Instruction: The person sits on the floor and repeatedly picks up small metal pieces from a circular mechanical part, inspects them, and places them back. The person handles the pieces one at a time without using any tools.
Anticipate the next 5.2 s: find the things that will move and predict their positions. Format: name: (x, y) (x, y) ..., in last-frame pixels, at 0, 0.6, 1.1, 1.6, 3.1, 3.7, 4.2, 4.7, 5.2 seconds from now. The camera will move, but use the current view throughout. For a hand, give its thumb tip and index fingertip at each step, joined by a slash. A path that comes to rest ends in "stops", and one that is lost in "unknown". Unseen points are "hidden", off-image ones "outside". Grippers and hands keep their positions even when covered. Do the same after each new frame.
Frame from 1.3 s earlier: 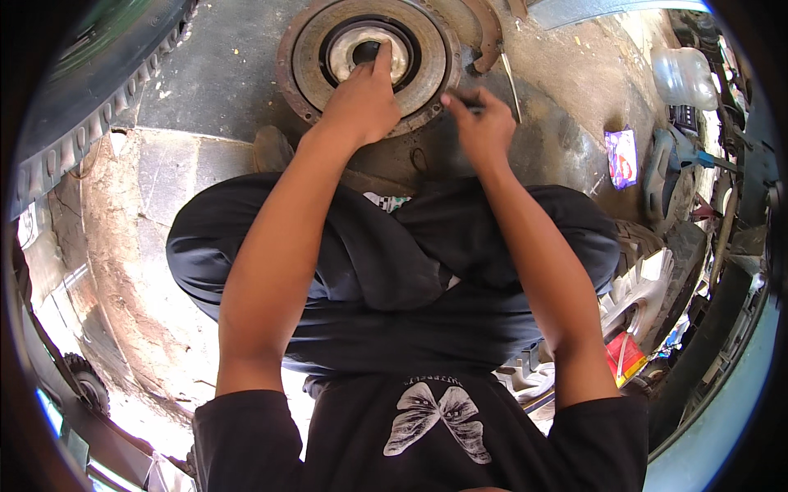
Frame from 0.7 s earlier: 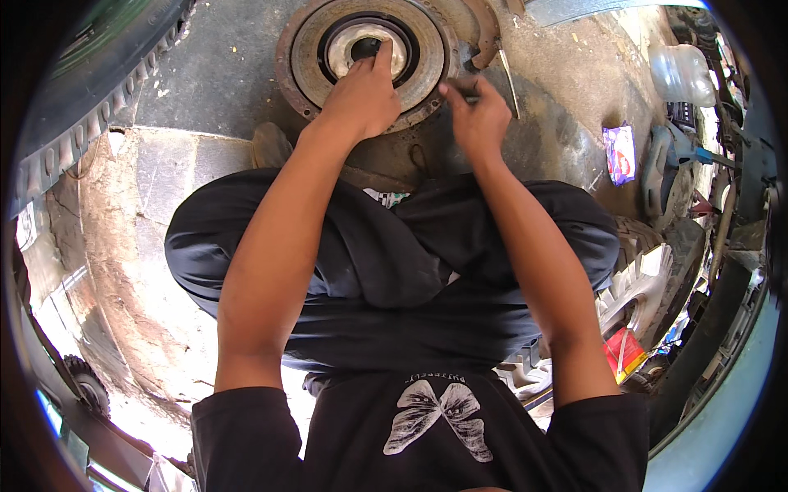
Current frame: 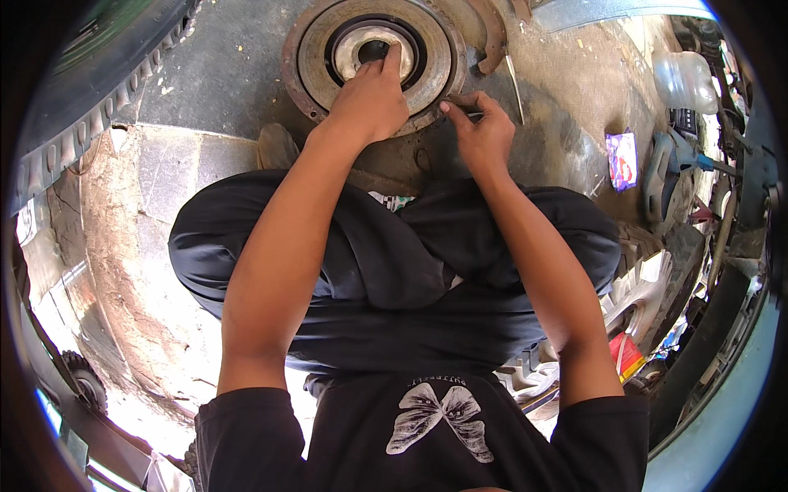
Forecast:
small folded piece of brown sandpaper: (459, 102) (462, 98) (474, 79) (466, 95) (475, 70) (476, 57) (473, 59) (471, 38) (476, 49)
right hand: (445, 100)/(461, 99) (446, 98)/(459, 96) (459, 85)/(471, 87) (451, 93)/(465, 93) (458, 68)/(473, 72) (459, 58)/(474, 65) (454, 57)/(469, 63) (455, 39)/(466, 43) (455, 45)/(469, 50)

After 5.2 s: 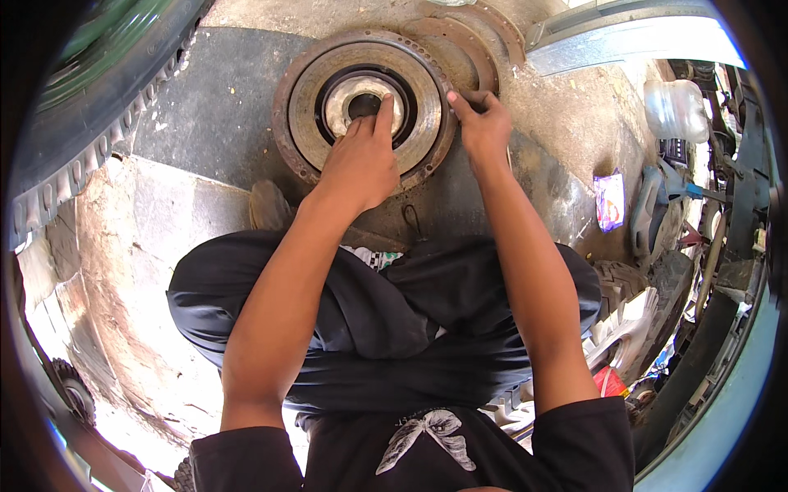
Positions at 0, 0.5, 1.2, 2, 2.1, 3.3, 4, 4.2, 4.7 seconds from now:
small folded piece of brown sandpaper: (467, 97) (462, 74) (436, 138) (408, 155) (409, 153) (428, 146) (433, 155) (438, 152) (472, 122)
left hand: (387, 155)/(383, 98) (387, 153)/(384, 97) (430, 149)/(427, 141) (400, 142)/(402, 136) (397, 141)/(402, 135) (426, 147)/(422, 135) (431, 141)/(421, 145) (429, 136)/(422, 139) (401, 124)/(386, 116)
right hand: (446, 94)/(460, 97) (444, 74)/(462, 79) (437, 147)/(432, 132) (413, 171)/(424, 151) (413, 168)/(424, 147) (437, 148)/(430, 140) (441, 158)/(426, 144) (448, 152)/(433, 136) (461, 125)/(468, 114)

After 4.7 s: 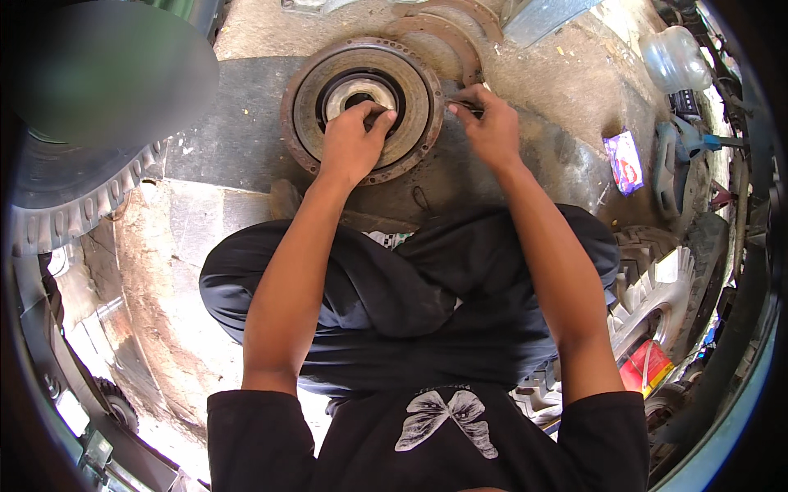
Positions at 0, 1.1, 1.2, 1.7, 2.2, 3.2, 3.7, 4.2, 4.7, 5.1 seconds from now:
small folded piece of brown sandpaper: (462, 102) (452, 124) (451, 120) (447, 127) (448, 125) (440, 140) (441, 135) (440, 135) (438, 128) (431, 143)
left hand: (394, 115)/(382, 111) (397, 134)/(389, 118) (397, 133)/(389, 118) (395, 131)/(388, 115) (395, 128)/(388, 112) (387, 120)/(386, 104) stops
right hand: (452, 107)/(457, 96) (452, 119)/(451, 112) (453, 121)/(451, 114) (451, 133)/(449, 122) (448, 134)/(446, 121) (445, 144)/(441, 137) (441, 137)/(441, 128) (441, 138)/(441, 129) (438, 137)/(435, 129) (437, 143)/(436, 135)

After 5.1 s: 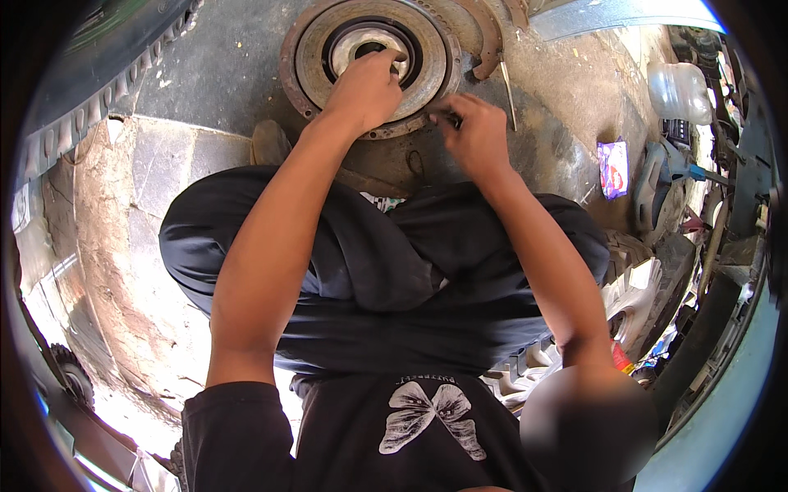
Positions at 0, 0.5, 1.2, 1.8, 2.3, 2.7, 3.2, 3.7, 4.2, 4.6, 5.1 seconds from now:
small folded piece of brown sandpaper: (438, 108) (443, 107) (448, 101) (513, 89) (443, 97) (435, 88) (442, 80) (439, 80) (451, 86) (439, 84) (438, 93)
left hand: (394, 73)/(395, 55) (393, 75)/(394, 56) (390, 76)/(392, 57) (414, 75)/(411, 57) (433, 83)/(431, 72) (423, 72)/(421, 62) (429, 78)/(428, 49) (418, 67)/(418, 40) (441, 83)/(440, 62) (430, 80)/(430, 64) (428, 75)/(429, 64)
right hand: (444, 109)/(445, 100) (449, 106)/(452, 100) (449, 105)/(451, 97) (496, 97)/(508, 77) (428, 117)/(445, 78) (446, 93)/(448, 73) (457, 87)/(454, 70) (468, 81)/(458, 67) (461, 86)/(457, 67) (451, 83)/(450, 70) (454, 88)/(450, 77)

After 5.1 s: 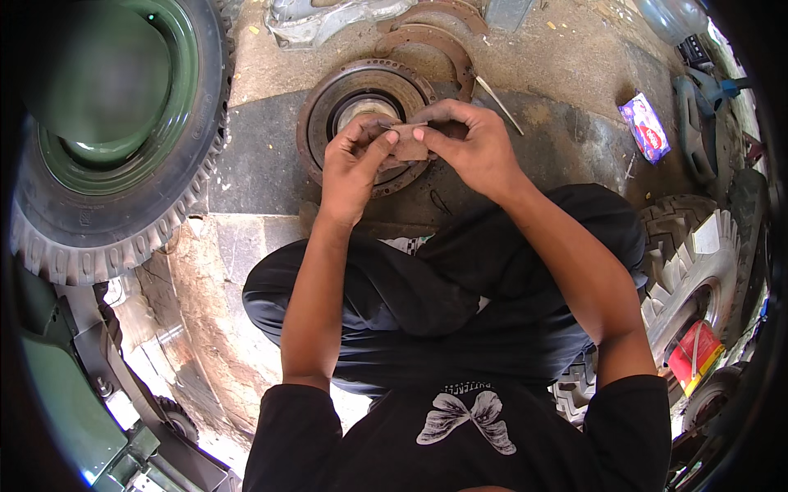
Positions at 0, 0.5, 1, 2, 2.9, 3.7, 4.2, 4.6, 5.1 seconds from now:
small folded piece of brown sandpaper: (409, 141) (412, 144) (407, 130) (417, 122) (420, 134) (424, 123) (451, 132) stops
left hand: (392, 132)/(393, 121) (392, 138)/(397, 134) (393, 133)/(398, 124) (401, 138)/(394, 127) (401, 137)/(400, 125) (408, 138)/(406, 114) (394, 134)/(387, 119) (399, 136)/(392, 121) (403, 134)/(392, 122)
right hand: (418, 132)/(414, 123) (406, 169)/(416, 138) (416, 129)/(412, 119) (417, 123)/(414, 116) (417, 134)/(413, 125) (423, 133)/(426, 118) (448, 138)/(446, 127) stops

